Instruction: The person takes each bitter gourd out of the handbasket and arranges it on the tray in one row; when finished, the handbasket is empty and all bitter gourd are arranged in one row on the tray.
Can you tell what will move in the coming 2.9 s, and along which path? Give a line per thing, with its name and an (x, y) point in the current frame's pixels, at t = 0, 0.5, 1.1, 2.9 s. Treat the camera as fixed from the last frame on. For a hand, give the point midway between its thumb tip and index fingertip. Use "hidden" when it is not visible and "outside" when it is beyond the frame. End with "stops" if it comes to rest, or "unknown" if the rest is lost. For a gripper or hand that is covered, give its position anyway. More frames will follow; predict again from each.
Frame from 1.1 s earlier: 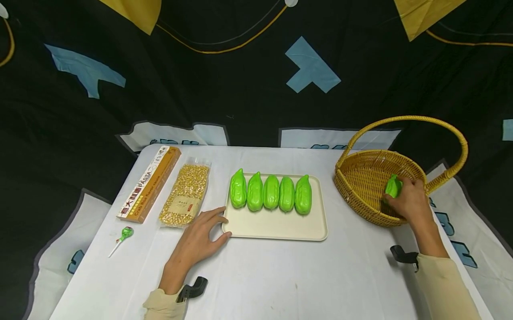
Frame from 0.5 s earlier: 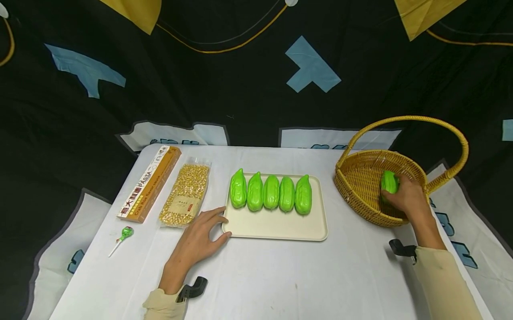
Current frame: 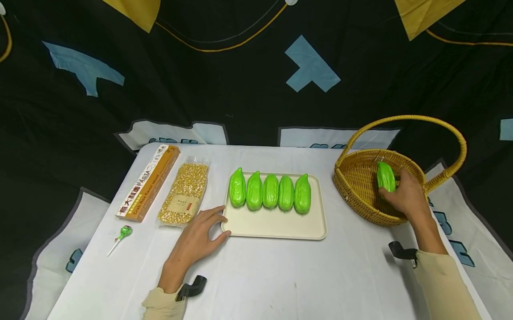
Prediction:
green bitter gourd: (386, 177) (385, 172) (371, 173) hidden
right hand: (380, 179) (380, 173) (366, 173) unknown

